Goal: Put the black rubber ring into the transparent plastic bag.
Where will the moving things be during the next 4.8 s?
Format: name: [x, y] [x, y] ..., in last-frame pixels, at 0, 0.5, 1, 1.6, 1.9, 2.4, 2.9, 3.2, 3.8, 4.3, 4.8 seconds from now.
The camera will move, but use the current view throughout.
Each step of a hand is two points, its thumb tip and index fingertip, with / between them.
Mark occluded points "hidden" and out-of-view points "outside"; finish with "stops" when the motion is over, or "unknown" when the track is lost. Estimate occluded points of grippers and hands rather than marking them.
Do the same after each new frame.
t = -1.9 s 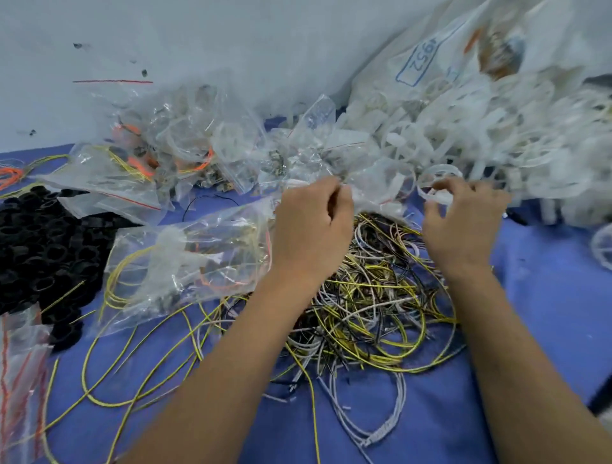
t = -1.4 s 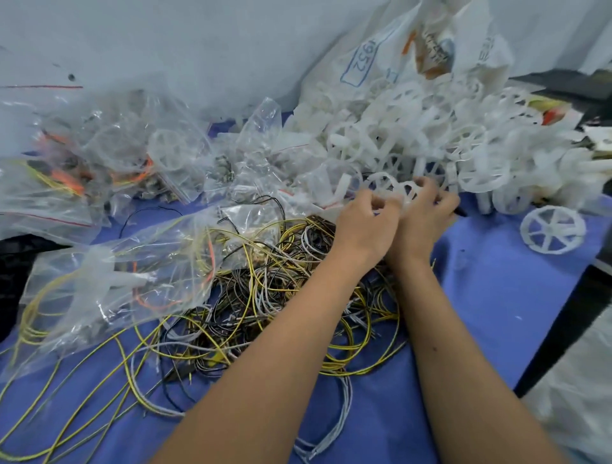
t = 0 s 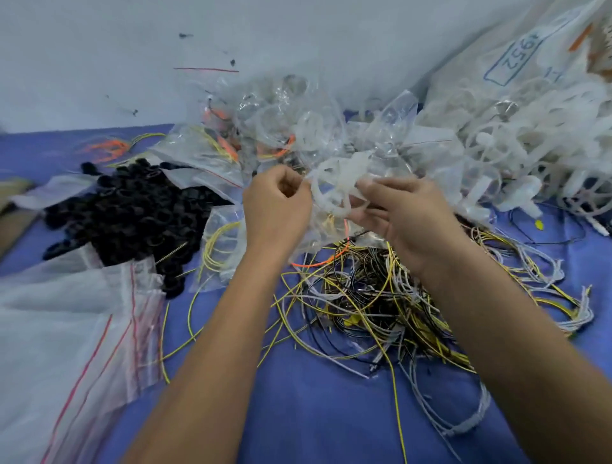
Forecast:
clear zip bag with wheels and yellow cable: [234, 244] [231, 242] [292, 221] [282, 218] [333, 294] [326, 307] [325, 300] [320, 308] [321, 316] stops
white plastic spoked wheel: [339, 184] [316, 224] [307, 217] [289, 204] [289, 270] [287, 293] [286, 285] [281, 287] [281, 290] [282, 289] [286, 288]
left hand: [309, 180]/[307, 196] [301, 166]/[299, 180] [302, 152]/[305, 171] [230, 150]/[268, 166] [269, 175]/[308, 194] [263, 246]/[258, 222] [250, 249]/[257, 215] [263, 238]/[259, 227] [300, 207]/[290, 206] [309, 216]/[306, 212] [323, 213]/[319, 215]
right hand: [358, 185]/[354, 188] [320, 206]/[329, 202] [317, 200]/[322, 208] [255, 136]/[255, 149] [284, 145]/[299, 154] [347, 191]/[345, 216] [337, 188]/[346, 175] [337, 195]/[339, 216] [332, 210]/[324, 210] [334, 205]/[333, 212] [332, 207]/[327, 214]

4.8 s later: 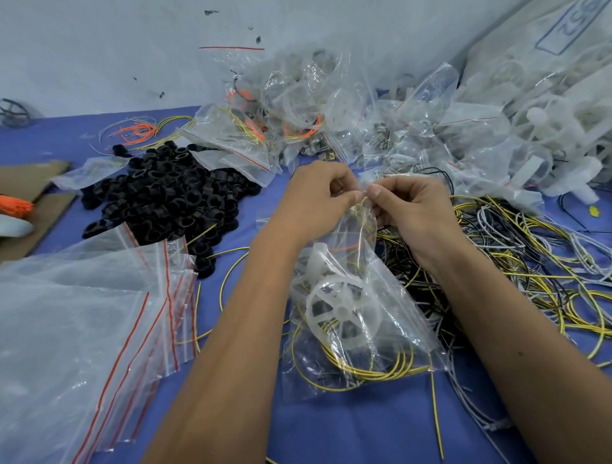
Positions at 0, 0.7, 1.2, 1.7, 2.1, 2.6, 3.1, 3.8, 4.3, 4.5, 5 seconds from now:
left hand: [358, 194]/[353, 197] [358, 198]/[353, 200] [352, 204]/[350, 206] [345, 208]/[341, 207] [340, 206]/[335, 209] [345, 212]/[341, 212] [342, 210]/[339, 208] [325, 212]/[326, 209] [317, 211]/[318, 209] [316, 206]/[315, 205] [305, 207]/[302, 208]
right hand: [367, 189]/[363, 196] [368, 189]/[368, 200] [363, 195]/[364, 201] [360, 198]/[359, 201] [357, 201]/[356, 205] [351, 207]/[352, 209] [356, 206]/[354, 211] [359, 210]/[357, 213] [358, 210]/[359, 212] [363, 206]/[364, 209] [362, 208]/[364, 211]

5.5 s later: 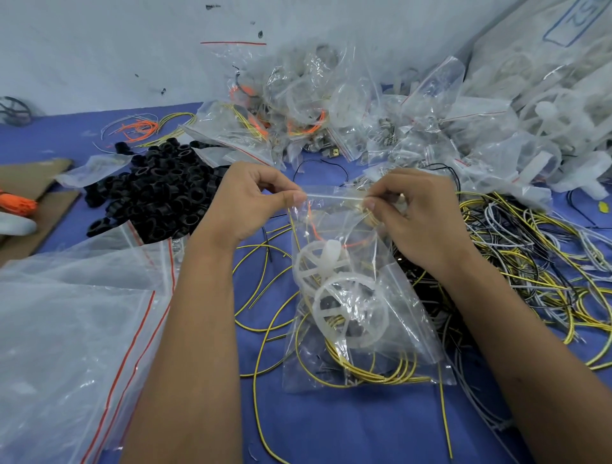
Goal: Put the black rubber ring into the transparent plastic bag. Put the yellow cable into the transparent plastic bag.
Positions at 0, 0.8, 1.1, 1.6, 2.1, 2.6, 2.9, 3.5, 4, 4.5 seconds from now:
clear zip bag with wheels and yellow cable: [356, 292] [348, 281] [334, 244] [360, 172] [300, 66] [291, 78] stops
white plastic spoked wheel: [324, 268] [315, 261] [304, 233] [332, 149] hidden hidden hidden hidden hidden hidden
clear zip bag with red strip: hidden hidden hidden hidden hidden [23, 359] [104, 325] [250, 244] [248, 265] [254, 259]
left hand: [302, 201]/[300, 198] [299, 184]/[303, 185] [283, 153]/[289, 152] [275, 114]/[298, 160] [230, 86]/[239, 103] [59, 162]/[78, 172] [109, 159]/[134, 193] [248, 152]/[231, 167] [325, 195]/[313, 226] [308, 206]/[307, 223]
right hand: [371, 201]/[372, 204] [376, 184]/[385, 198] [361, 168]/[345, 201] [343, 159]/[352, 175] [281, 103]/[280, 99] [115, 344]/[144, 294] [168, 245]/[170, 252] [293, 201]/[289, 224] [318, 226]/[353, 251] [314, 217]/[349, 247]

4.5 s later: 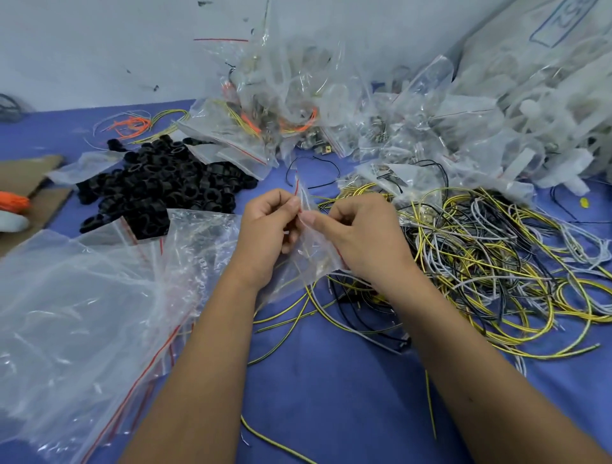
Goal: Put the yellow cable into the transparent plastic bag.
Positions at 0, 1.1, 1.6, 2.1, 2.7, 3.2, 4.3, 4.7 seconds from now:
clear zip bag with red strip: [244, 254] [249, 252] [246, 249] [248, 248] [233, 227] [225, 228] [229, 250] [249, 245]
small clear packet of metal parts: [394, 182] [389, 179] [383, 136] [303, 184] [251, 231] [229, 238] [197, 302] [207, 283]
left hand: [297, 202]/[296, 218] [319, 202]/[298, 218] [290, 199]/[286, 215] [276, 189]/[273, 204] [311, 152]/[307, 172] [329, 148]/[323, 178] [198, 210]/[208, 222] [264, 195]/[263, 213]
right hand: [302, 213]/[336, 242] [409, 188]/[408, 185] [410, 101]/[416, 107] [321, 165]/[328, 171] [307, 221]/[290, 223] [309, 255]/[316, 262] unknown

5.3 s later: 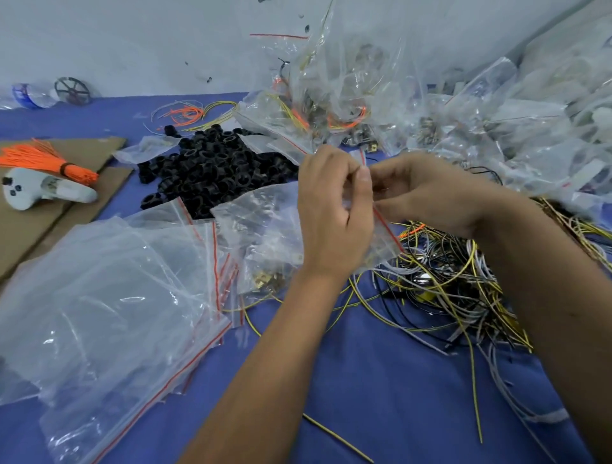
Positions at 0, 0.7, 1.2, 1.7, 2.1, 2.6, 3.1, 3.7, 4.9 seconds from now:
clear zip bag with red strip: [292, 234] [304, 236] [306, 235] [307, 236] [306, 236] [304, 236] [307, 234] [303, 233] [315, 234]
coiled yellow cable: hidden [434, 203] [434, 203] [434, 203] [434, 203] [440, 204] [458, 179] [531, 64] [528, 128]
thin black wire: hidden hidden hidden [467, 151] hidden hidden hidden [474, 165] [481, 172]
left hand: [352, 168]/[352, 189] [339, 181]/[347, 201] [352, 183]/[355, 204] [352, 183]/[355, 205] [350, 184]/[355, 205] [352, 184]/[354, 205] [351, 183]/[355, 205] [346, 181]/[347, 204] [421, 191]/[430, 197]
right hand: [370, 219]/[346, 207] [439, 192]/[432, 189] [455, 195]/[453, 175] [492, 162]/[479, 148] [423, 193]/[426, 176] [467, 180]/[453, 189] [451, 152]/[456, 151] [566, 5]/[562, 7] [554, 93]/[554, 91]

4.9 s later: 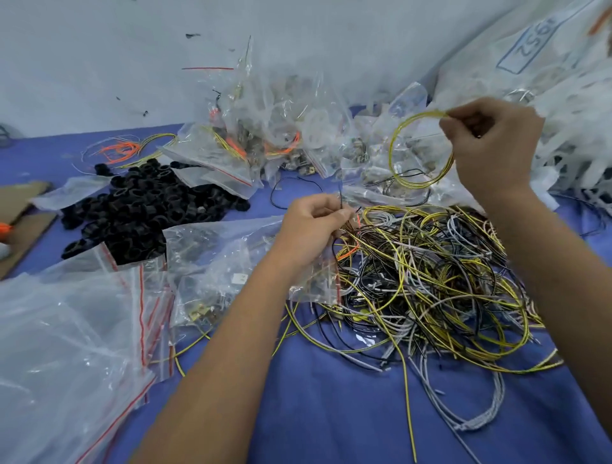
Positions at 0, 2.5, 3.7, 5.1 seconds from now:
clear zip bag with red strip: [244, 268] [280, 241] [265, 250] [265, 250]
small clear packet of metal parts: [206, 301] hidden [228, 281] hidden
coiled yellow cable: [421, 150] [262, 256] [249, 251] hidden
short orange cable: [348, 251] [348, 251] [348, 251] [333, 224]
left hand: [346, 212]/[353, 218] [269, 170]/[276, 181] [136, 167]/[170, 178] [312, 237]/[333, 238]
right hand: [442, 116]/[444, 115] [312, 250]/[296, 254] [345, 247]/[350, 252] [363, 198]/[359, 199]

